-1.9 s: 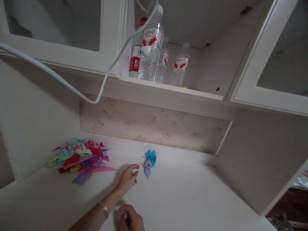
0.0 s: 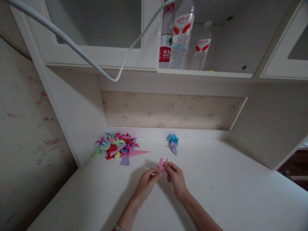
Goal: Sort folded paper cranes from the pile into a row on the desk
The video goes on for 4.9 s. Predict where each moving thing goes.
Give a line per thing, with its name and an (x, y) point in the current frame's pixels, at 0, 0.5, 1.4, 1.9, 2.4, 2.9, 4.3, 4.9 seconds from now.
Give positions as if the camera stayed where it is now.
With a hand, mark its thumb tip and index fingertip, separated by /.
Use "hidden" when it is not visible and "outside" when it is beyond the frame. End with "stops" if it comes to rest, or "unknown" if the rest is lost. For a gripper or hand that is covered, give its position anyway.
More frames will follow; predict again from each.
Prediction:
light pink paper crane: (162, 166) (166, 175) (165, 173) (165, 173) (165, 173) (165, 174) (164, 175) (183, 149)
left hand: (160, 172)/(161, 174) (165, 177)/(164, 178) (165, 177)/(166, 172) (165, 177)/(168, 173) (164, 178)/(166, 175) (166, 178)/(167, 175) (165, 177)/(166, 175) (162, 176)/(161, 179)
right hand: (164, 163)/(161, 165) (170, 171)/(166, 176) (162, 180)/(161, 174) (162, 180)/(161, 173) (162, 180)/(161, 170) (167, 174)/(162, 171) (167, 173)/(163, 175) (185, 148)/(184, 149)

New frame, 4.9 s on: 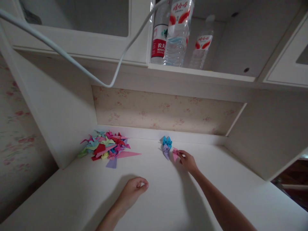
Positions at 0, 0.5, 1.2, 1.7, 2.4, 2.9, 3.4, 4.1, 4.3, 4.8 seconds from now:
small rose-pink paper crane: hidden hidden hidden hidden hidden hidden (110, 161) (153, 181) (160, 175) (171, 161)
left hand: (149, 184)/(148, 186) (148, 182)/(147, 185) (148, 182)/(147, 185) (147, 182)/(147, 184) (133, 176)/(133, 174) (117, 159)/(114, 156) (110, 161)/(112, 160) (149, 182)/(147, 179) (157, 174)/(156, 172) (170, 160)/(170, 159)
right hand: (178, 153)/(177, 153) (175, 149)/(173, 149) (175, 150)/(172, 150) (180, 153)/(178, 149) (173, 204)/(169, 203) (175, 197)/(171, 196) stops

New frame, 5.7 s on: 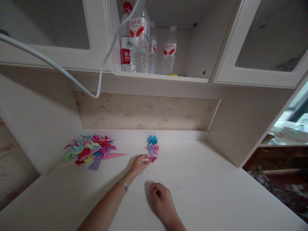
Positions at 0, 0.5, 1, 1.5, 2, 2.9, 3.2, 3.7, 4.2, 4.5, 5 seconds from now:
left hand: (150, 161)/(149, 156) (126, 184)/(127, 183) (124, 186)/(126, 186) (122, 185)/(124, 184) (122, 186)/(126, 184) (119, 185)/(118, 188) (119, 186)/(121, 188) (117, 188)/(122, 189) (121, 184)/(124, 183) stops
right hand: (152, 189)/(148, 191) (149, 189)/(147, 191) (148, 191)/(147, 193) (147, 194)/(146, 196) (147, 194)/(145, 197) stops

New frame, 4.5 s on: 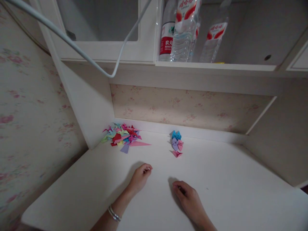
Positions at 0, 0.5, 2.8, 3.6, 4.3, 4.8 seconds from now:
magenta paper crane: hidden (133, 136) (131, 134) (152, 157) (156, 166) (160, 169)
left hand: (150, 171)/(153, 170) (151, 170)/(153, 170) (150, 168)/(153, 163) (145, 158)/(146, 160) (153, 170)/(154, 169) (155, 170)/(155, 167)
right hand: (175, 186)/(172, 187) (175, 186)/(172, 188) (130, 143)/(131, 140) (159, 167)/(154, 162) (167, 166)/(164, 164) (160, 174)/(157, 173)

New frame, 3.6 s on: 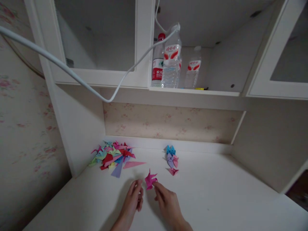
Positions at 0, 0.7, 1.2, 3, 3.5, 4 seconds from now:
magenta paper crane: (151, 180) (153, 192) (157, 196) (179, 151) stops
left hand: (141, 182)/(142, 184) (151, 196)/(152, 194) (153, 196)/(152, 191) unknown
right hand: (157, 190)/(152, 185) (165, 188)/(162, 185) (159, 200)/(155, 199) (178, 152)/(179, 150) (179, 152)/(180, 151) unknown

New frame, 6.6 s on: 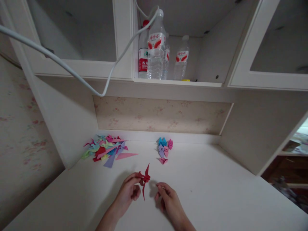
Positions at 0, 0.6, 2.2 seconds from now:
red paper crane: (145, 179) (147, 181) (171, 150)
left hand: (140, 178)/(141, 178) (146, 180)/(145, 176) (174, 154)/(177, 154)
right hand: (158, 185)/(154, 187) (157, 184)/(153, 190) (153, 188)/(151, 198)

